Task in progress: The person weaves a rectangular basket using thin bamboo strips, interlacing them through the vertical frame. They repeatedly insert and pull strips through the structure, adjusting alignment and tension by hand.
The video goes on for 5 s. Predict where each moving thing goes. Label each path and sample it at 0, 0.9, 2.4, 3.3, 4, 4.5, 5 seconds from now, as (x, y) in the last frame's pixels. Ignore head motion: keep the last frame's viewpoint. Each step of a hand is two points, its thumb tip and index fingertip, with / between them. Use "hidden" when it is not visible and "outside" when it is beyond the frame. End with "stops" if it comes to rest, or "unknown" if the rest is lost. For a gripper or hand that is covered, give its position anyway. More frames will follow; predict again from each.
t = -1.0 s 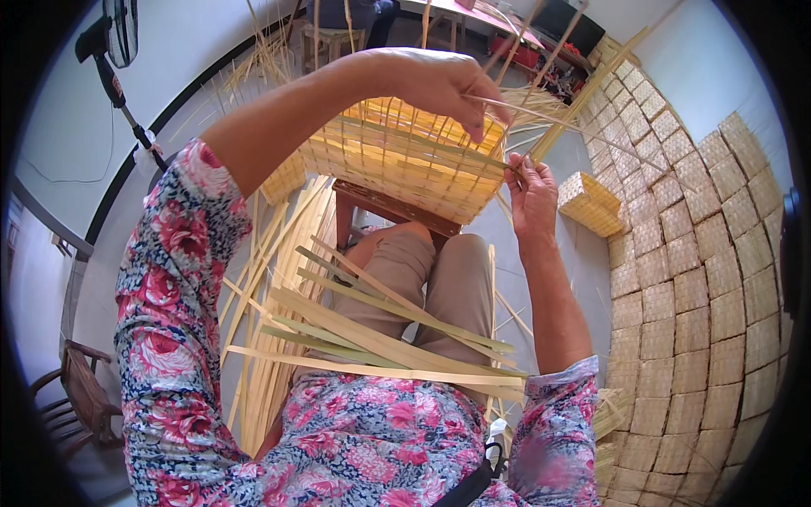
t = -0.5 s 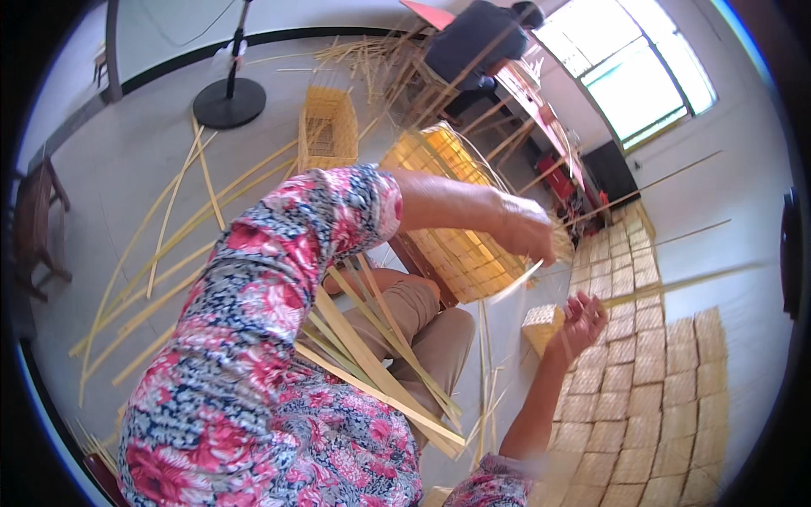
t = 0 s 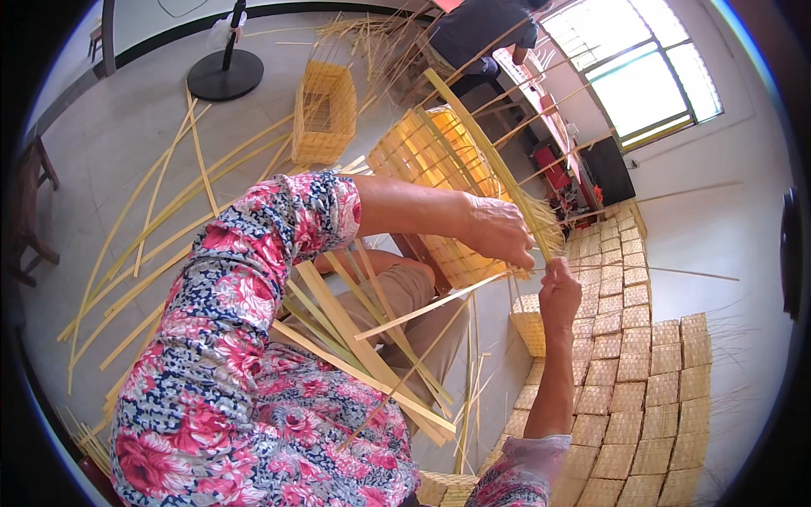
green bamboo strip: (497, 162) (486, 167) (492, 193) (498, 198) stops
left hand: (508, 256)/(521, 259) (515, 251)/(529, 250) (461, 158)/(476, 130) (433, 127)/(438, 127) (493, 181)/(495, 181) (496, 188)/(495, 184) (458, 203)/(465, 199)
right hand: (553, 270)/(547, 266) (539, 280)/(535, 267) (554, 283)/(549, 282) (557, 283)/(554, 283) (548, 270)/(544, 270) (547, 269)/(543, 270) (553, 344)/(551, 339)

